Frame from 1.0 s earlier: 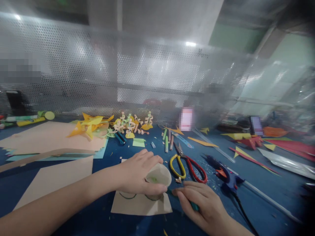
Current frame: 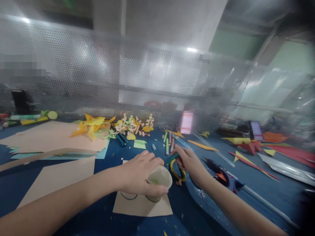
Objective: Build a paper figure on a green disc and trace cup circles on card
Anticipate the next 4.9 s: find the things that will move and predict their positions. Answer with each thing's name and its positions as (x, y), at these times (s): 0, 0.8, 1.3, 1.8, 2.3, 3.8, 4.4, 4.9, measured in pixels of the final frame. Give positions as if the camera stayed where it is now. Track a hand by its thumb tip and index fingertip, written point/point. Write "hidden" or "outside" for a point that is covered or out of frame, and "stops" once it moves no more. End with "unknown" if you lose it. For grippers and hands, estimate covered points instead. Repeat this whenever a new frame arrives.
paper cup: (158, 184) (158, 183) (158, 184) (157, 183) (158, 184) (156, 181) (149, 143) (162, 132)
dark green marker: (173, 158) hidden hidden hidden hidden (191, 174) (197, 155) (199, 152)
left hand: (168, 193)/(164, 173) (167, 194)/(163, 171) (167, 194)/(164, 171) (167, 194)/(165, 170) (167, 194)/(165, 171) (166, 184)/(163, 167) (146, 134)/(144, 135) (167, 132)/(162, 120)
right hand: (173, 145)/(171, 155) (137, 149)/(141, 161) (139, 149)/(138, 145) unknown

